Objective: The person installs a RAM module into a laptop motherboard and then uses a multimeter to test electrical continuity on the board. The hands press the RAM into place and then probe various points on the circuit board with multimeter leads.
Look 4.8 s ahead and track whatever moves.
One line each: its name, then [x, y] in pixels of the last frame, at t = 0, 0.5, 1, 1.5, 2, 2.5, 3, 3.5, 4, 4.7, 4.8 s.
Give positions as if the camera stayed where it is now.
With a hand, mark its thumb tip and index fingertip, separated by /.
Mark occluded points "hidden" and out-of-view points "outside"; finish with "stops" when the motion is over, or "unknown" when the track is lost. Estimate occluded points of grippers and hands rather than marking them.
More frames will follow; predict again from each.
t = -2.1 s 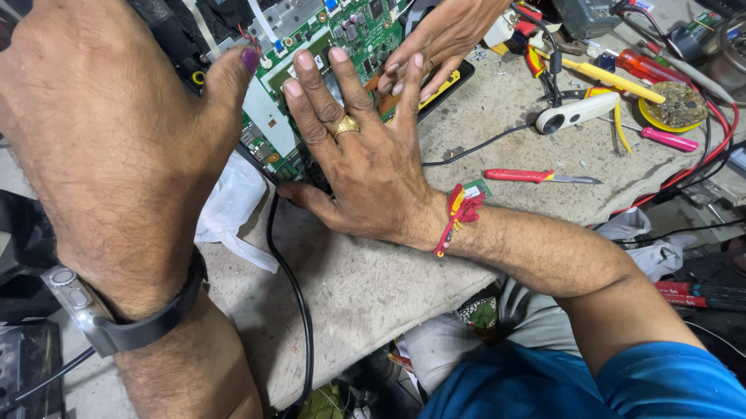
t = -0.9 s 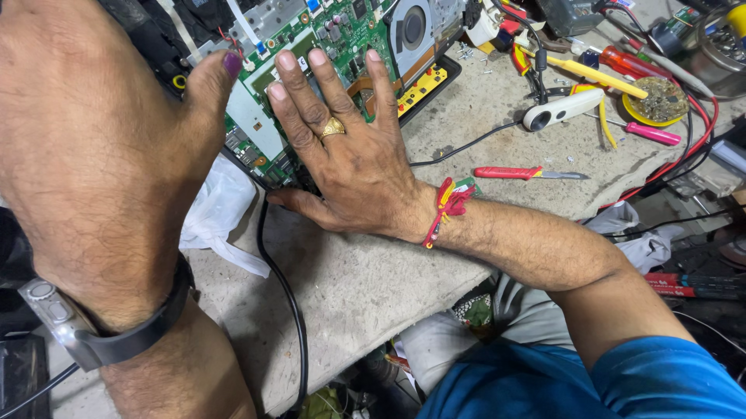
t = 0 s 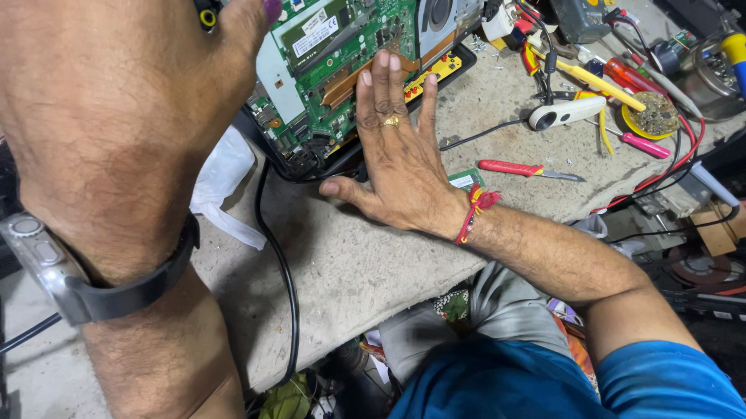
left hand: [231, 25]/[193, 5] [228, 21]/[195, 6] [198, 11]/[182, 13] [198, 4]/[186, 20] [202, 11]/[185, 7] [206, 11]/outside [229, 23]/outside [242, 23]/outside [241, 22]/outside [231, 29]/outside [229, 30]/outside
right hand: [324, 191]/[369, 76] [311, 189]/[365, 70] [303, 195]/[355, 73] [299, 205]/[340, 85] [298, 210]/[337, 92] [298, 213]/[331, 94] [298, 222]/[326, 104] [296, 226]/[323, 107] [296, 227]/[324, 108] [300, 225]/[328, 109] [304, 222]/[333, 107]

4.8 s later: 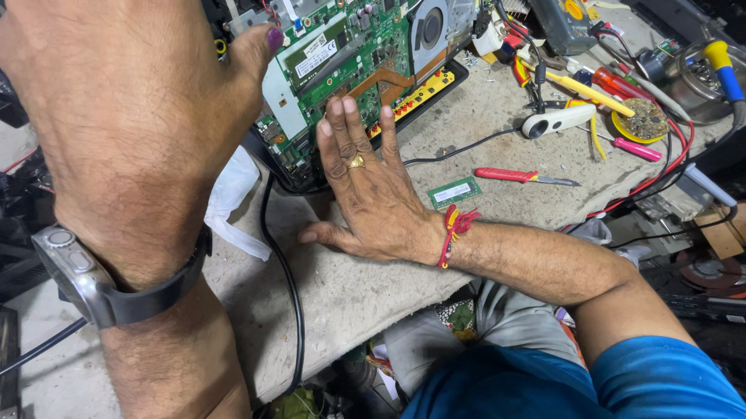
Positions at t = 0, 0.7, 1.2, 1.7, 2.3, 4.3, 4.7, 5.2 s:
open laptop with exposed green motherboard: [353, 58] [350, 68] [341, 73] [329, 71] [329, 58] [309, 74] [334, 80] [334, 80]
grey multimeter with yellow dial: [567, 23] [567, 23] [567, 23] [567, 23] [567, 23] [554, 6] outside hidden
left hand: [228, 59]/[182, 13] [236, 65]/[181, 26] [241, 76]/[164, 9] [265, 73]/[183, 24] [311, 104]/[176, 29] [278, 128]/[170, 84] [224, 159]/[137, 146] [546, 230]/[551, 200]
right hand: [302, 237]/[328, 126] [333, 199]/[367, 92] [352, 133]/[369, 36] [349, 161]/[344, 92] [354, 174]/[343, 103] [548, 34]/[587, 9] [614, 16]/outside unknown

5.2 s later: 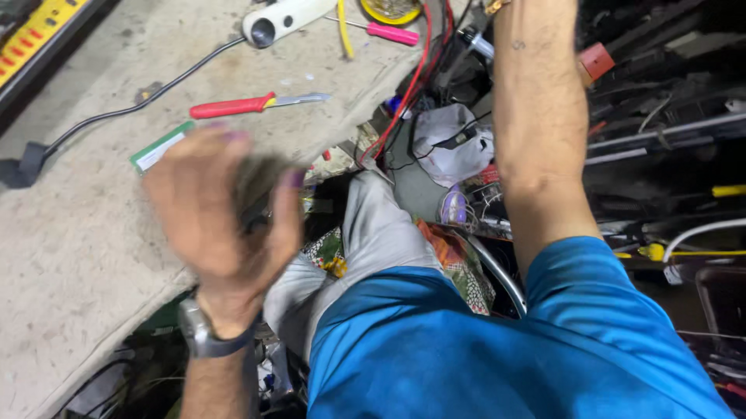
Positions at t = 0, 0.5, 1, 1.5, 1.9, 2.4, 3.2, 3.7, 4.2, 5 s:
grey multimeter with yellow dial: hidden hidden hidden [676, 115] [619, 166] [708, 180] hidden hidden outside [67, 320]
left hand: [271, 183]/[220, 152] [479, 98]/[467, 43] [472, 138]/[474, 122] [519, 76]/[511, 80] [497, 205]/[492, 201] [597, 259]/[562, 240] [554, 81]/[478, 51] [335, 198]/[234, 147] [162, 309]/[69, 242] [150, 340]/[143, 312]

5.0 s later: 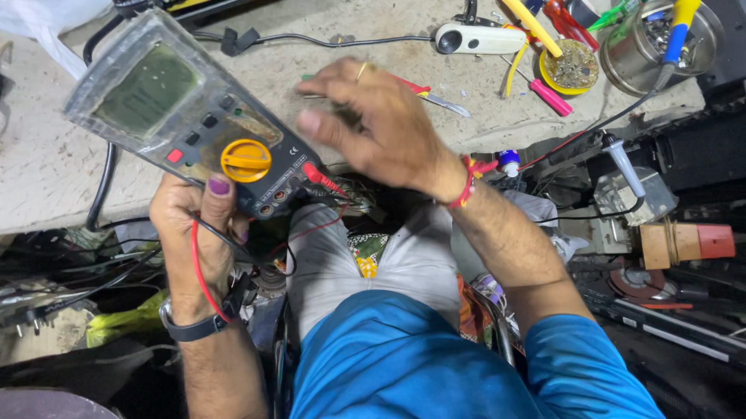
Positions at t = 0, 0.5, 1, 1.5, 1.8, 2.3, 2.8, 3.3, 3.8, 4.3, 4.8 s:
grey multimeter with yellow dial: [198, 122] [253, 217] [280, 257] [244, 264] [280, 154] outside outside outside outside outside outside
green RAM module with white label: [309, 81] [300, 78] outside outside outside hidden hidden hidden hidden hidden hidden
left hand: [228, 183]/[229, 164] [255, 260]/[246, 221] [270, 299]/[273, 256] [252, 301]/[254, 255] [285, 205]/[282, 170] outside outside outside stops
right hand: [312, 137]/[315, 86] [317, 86]/[321, 68] [2, 78]/outside outside outside outside outside outside outside outside outside

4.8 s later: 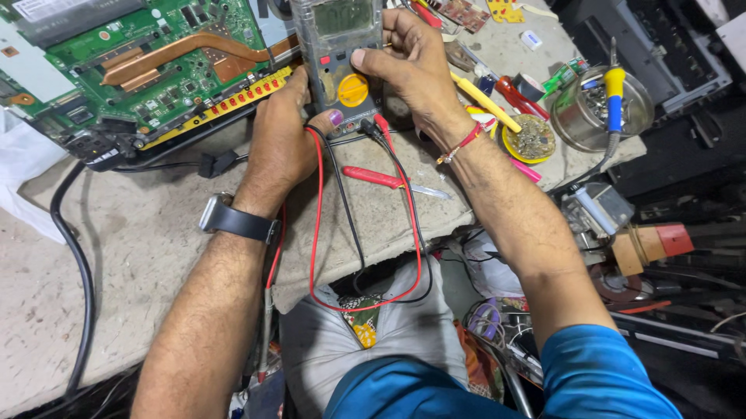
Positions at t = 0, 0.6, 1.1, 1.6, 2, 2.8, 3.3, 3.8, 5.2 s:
left hand: [337, 117]/[318, 69] [339, 116]/[321, 62] [342, 119]/[324, 67] [342, 115]/[324, 65] [343, 116]/[331, 65] [344, 118]/[331, 66] [342, 117]/[330, 67] [341, 118]/[329, 66] [326, 145]/[306, 107]
right hand: [358, 58]/[358, 26] [351, 64]/[363, 21] [354, 65]/[358, 28] [362, 63]/[355, 34] [362, 62]/[357, 37] [366, 60]/[359, 39] [365, 62]/[356, 41] [367, 66]/[357, 40] [349, 71]/[365, 17]

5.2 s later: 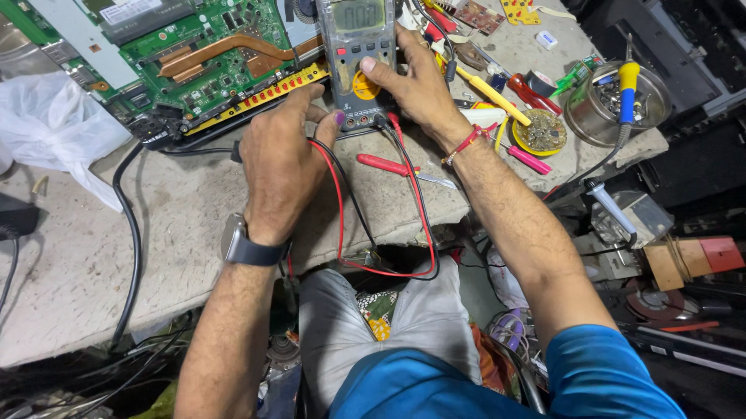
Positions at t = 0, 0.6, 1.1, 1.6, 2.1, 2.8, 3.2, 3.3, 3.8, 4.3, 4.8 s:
grey multimeter with yellow dial: [362, 56] [349, 41] [385, 30] [375, 67] stops
multimeter probe with red lead: hidden hidden hidden hidden [357, 338] [336, 177] [308, 225] [311, 217] [361, 161] [287, 96] [229, 112]
multimeter probe with black lead: hidden hidden hidden hidden [325, 370] [328, 146] [319, 226] [317, 224] outside outside outside
left hand: [341, 121]/[323, 86] [471, 311]/[457, 274] [470, 312]/[459, 285] [474, 325]/[468, 301] outside/[467, 417] [312, 253]/[240, 238] [291, 241]/[278, 200] [285, 238]/[279, 209] outside outside outside
right hand: [364, 58]/[380, 10] [329, 89]/outside [353, 82]/outside [369, 159]/[400, 88] [321, 358]/[310, 337] [415, 123]/[375, 116] [317, 247]/[312, 201] [307, 251]/[302, 205] [361, 168]/[392, 163] [263, 96]/[263, 73] [207, 109]/[198, 84]

